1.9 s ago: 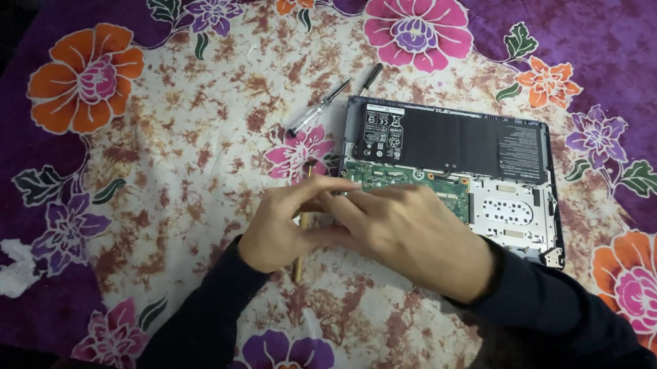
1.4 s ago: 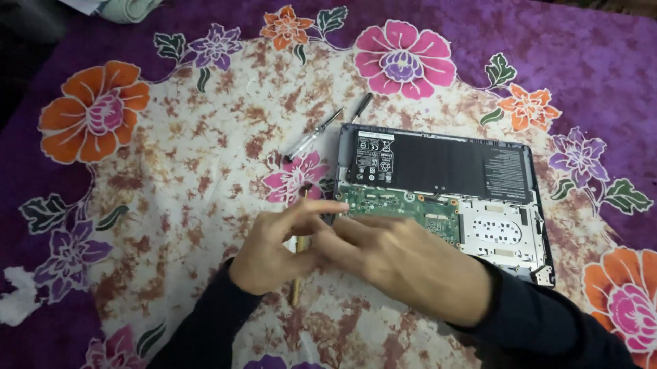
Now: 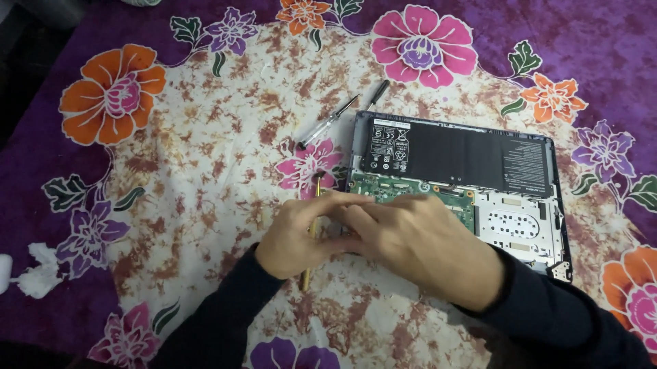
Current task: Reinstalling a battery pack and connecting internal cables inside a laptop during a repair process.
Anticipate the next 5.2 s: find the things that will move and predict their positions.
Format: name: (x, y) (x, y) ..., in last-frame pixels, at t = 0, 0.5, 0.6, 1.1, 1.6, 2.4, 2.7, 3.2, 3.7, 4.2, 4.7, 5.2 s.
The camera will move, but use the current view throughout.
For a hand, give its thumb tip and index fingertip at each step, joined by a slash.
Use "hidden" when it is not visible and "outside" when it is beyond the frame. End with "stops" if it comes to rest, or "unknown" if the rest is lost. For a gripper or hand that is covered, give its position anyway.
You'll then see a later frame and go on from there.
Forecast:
red-handled screwdriver: hidden hidden hidden hidden hidden (516, 239) (552, 251) (529, 251) (518, 250) (496, 226) (409, 224) (404, 221)
left hand: (364, 246)/(367, 201) (357, 232)/(365, 193) (356, 232)/(366, 194) (366, 246)/(373, 197) (363, 246)/(372, 191) (435, 229)/(451, 225) (440, 245)/(453, 239) (379, 275)/(381, 270) (370, 276)/(375, 273) (364, 241)/(366, 231) (370, 246)/(372, 237) (364, 243)/(371, 233)
right hand: (348, 233)/(340, 207) (353, 234)/(343, 221) (359, 234)/(352, 232) (364, 232)/(350, 213) (349, 243)/(357, 218) (542, 239)/(511, 236) (584, 254)/(553, 247) (554, 255)/(532, 247) (543, 253)/(519, 247) (507, 250)/(483, 248) (392, 255)/(392, 241) (383, 250)/(388, 237)

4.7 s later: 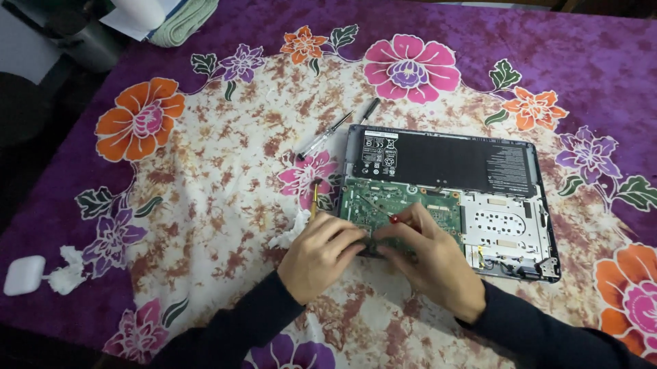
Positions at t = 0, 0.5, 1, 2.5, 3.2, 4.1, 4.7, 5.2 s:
red-handled screwdriver: (394, 219) (391, 218) (389, 218) (382, 215) (384, 210) (425, 248) (443, 238) (448, 236)
left hand: (361, 243)/(362, 233) (355, 240)/(361, 230) (353, 232)/(356, 229) (353, 237)/(354, 226) (352, 230)/(354, 227) (401, 251)/(395, 241) (400, 231)/(394, 234) (407, 223)/(404, 228)
right hand: (380, 248)/(379, 235) (373, 246)/(377, 233) (375, 239)/(377, 232) (371, 228)/(372, 226) (377, 232)/(376, 226) (444, 259)/(430, 249) (451, 260)/(427, 239) (450, 251)/(434, 238)

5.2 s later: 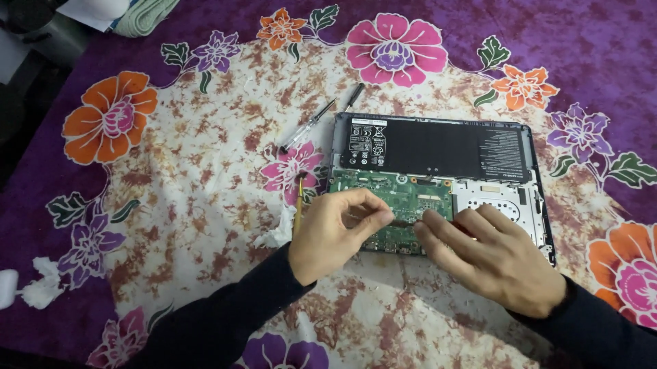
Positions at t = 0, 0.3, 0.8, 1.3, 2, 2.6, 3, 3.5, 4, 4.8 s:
red-handled screwdriver: (436, 228) (442, 233) (435, 240) (431, 249) (419, 267) (446, 236) (444, 240) (444, 240) (446, 240) (500, 241)
left hand: (394, 215)/(391, 220) (400, 230)/(402, 226) (404, 241)/(402, 233) (397, 239)/(397, 238) (391, 248)/(394, 253) (381, 238)/(382, 232) (383, 243)/(380, 235) (381, 245)/(374, 236) (380, 244)/(372, 239) (431, 248)/(419, 227)
right hand: (439, 243)/(422, 230) (441, 250)/(434, 235) (451, 266)/(440, 244) (439, 263)/(433, 242) (442, 288)/(433, 273) (455, 245)/(453, 234) (453, 250)/(450, 233) (452, 249)/(450, 240) (464, 244)/(453, 236) (513, 258)/(513, 241)

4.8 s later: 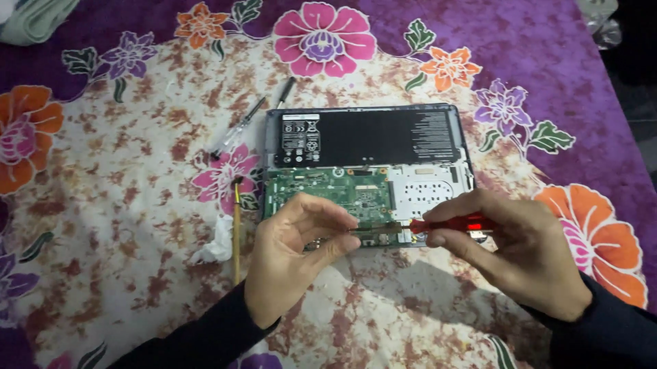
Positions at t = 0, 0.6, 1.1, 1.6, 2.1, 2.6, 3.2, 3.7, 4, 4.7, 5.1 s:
red-handled screwdriver: (423, 225) (573, 177) (580, 174) (551, 171) (456, 177) (414, 193) (337, 218) (335, 208) (399, 189) (403, 195) (404, 198)
left hand: (357, 242)/(344, 223) (363, 273)/(365, 236) (361, 264)/(364, 237) (364, 270)/(363, 239) (357, 275)/(364, 251) (355, 270)/(362, 250) (361, 271)/(361, 253) (361, 273)/(365, 253) (362, 271)/(365, 251) (359, 275)/(367, 252) (365, 274)/(367, 253)
right hand: (435, 241)/(434, 224) (602, 175)/(597, 169) (613, 169)/(608, 164) (581, 167)/(574, 160) (472, 172)/(465, 166) (419, 194)/(417, 188) (338, 223)/(337, 215) (337, 216)/(338, 202) (400, 189)/(405, 184) (404, 196)/(405, 189) (402, 200)/(406, 194)

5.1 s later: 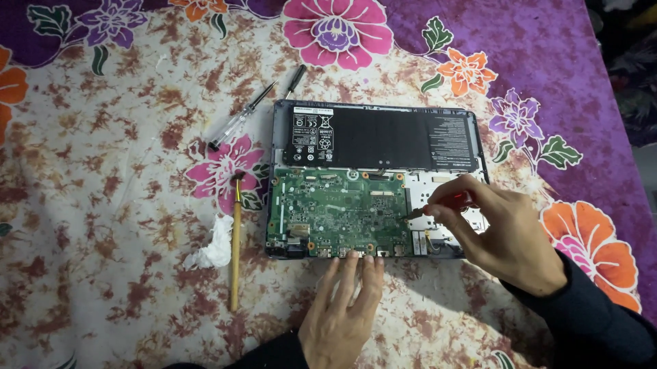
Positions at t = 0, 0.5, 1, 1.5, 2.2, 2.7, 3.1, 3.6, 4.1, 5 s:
red-handled screwdriver: (432, 209) (431, 211) (441, 186) (403, 154) (397, 156) (401, 142) (388, 137) (392, 146) (386, 146) (375, 147)
left hand: (373, 283)/(378, 262) (369, 283)/(377, 263) (383, 264)/(373, 220) (378, 226)/(366, 186) (379, 225)/(366, 186) (369, 218)/(363, 184) (384, 171)/(362, 127) (387, 168)/(375, 127) (401, 164)/(413, 116) (379, 164)/(440, 77)
right hand: (431, 212)/(434, 205) (419, 222)/(430, 215) (442, 184)/(448, 183) (400, 154)/(405, 150) (389, 161)/(394, 154) (376, 141)/(404, 152) (368, 141)/(382, 153) (389, 158)/(385, 143) (405, 139)/(420, 142) (383, 157)/(373, 148)

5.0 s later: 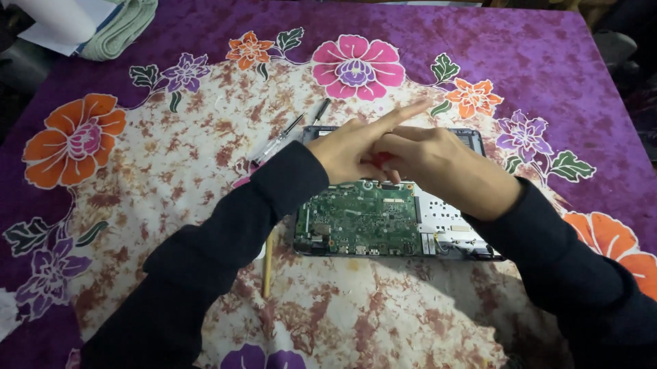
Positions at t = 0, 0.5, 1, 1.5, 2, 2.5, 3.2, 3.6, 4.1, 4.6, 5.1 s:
red-handled screwdriver: (379, 159) (397, 156) (395, 155) (394, 155) (392, 154) (395, 156) (408, 157) (403, 162) (429, 168) (407, 187) (406, 186)
left hand: (386, 175)/(428, 103) (397, 170)/(416, 100) (403, 181)/(424, 92) (405, 179)/(417, 102) (397, 178)/(421, 114) (398, 181)/(413, 115) (398, 170)/(428, 119) (398, 171)/(428, 114) (354, 197)/(348, 184) (361, 197)/(354, 182) (359, 194)/(355, 183)
right hand: (384, 166)/(376, 159) (391, 162)/(418, 157) (385, 163)/(398, 156) (379, 166)/(389, 163) (379, 167)/(385, 161) (387, 168)/(399, 163) (395, 168)/(410, 157) (392, 175)/(404, 161) (430, 175)/(431, 169) (401, 183)/(392, 181) (403, 183)/(397, 181)

